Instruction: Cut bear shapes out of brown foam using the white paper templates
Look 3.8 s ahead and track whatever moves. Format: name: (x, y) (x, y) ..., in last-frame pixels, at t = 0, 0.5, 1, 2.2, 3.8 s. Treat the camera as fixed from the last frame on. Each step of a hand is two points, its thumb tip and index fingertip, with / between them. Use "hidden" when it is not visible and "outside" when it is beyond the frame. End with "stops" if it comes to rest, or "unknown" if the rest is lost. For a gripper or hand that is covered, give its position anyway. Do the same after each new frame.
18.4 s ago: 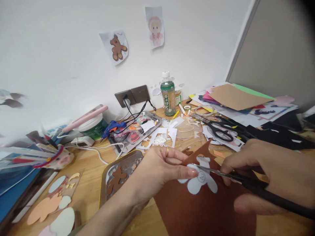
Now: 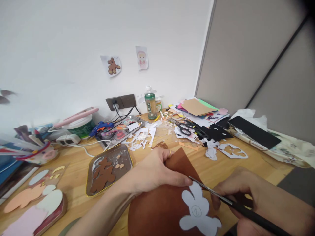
black-handled scissors: hidden hidden (212, 178) (199, 203) (201, 200)
brown foam sheet: (170, 200) (173, 162) (176, 135) (155, 156) (168, 150)
white paper bear template: (197, 212) (186, 182) (178, 161) (165, 186) (163, 180)
left hand: (193, 183)/(197, 174) (171, 138)/(168, 128) (207, 194)/(193, 166) (169, 176)/(163, 174) (163, 173)/(164, 177)

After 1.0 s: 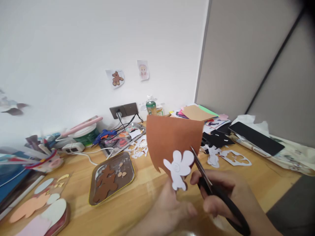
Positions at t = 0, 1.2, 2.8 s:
black-handled scissors: (209, 186) (198, 212) (202, 209)
brown foam sheet: (175, 143) (155, 164) (168, 158)
white paper bear template: (178, 168) (165, 194) (163, 188)
left hand: (205, 202)/(192, 174) (169, 184)/(164, 182) (162, 181)/(164, 185)
right hand: (200, 207)/(193, 192) outside/(187, 218) outside/(197, 232)

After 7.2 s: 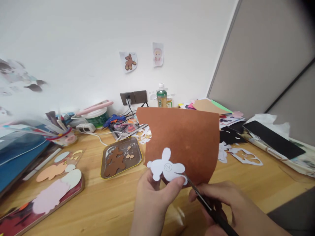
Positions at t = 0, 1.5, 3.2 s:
brown foam sheet: (181, 143) (182, 129) (202, 137)
white paper bear template: (167, 168) (172, 172) (176, 169)
right hand: outside/(189, 207) (201, 233)/(193, 208) unknown

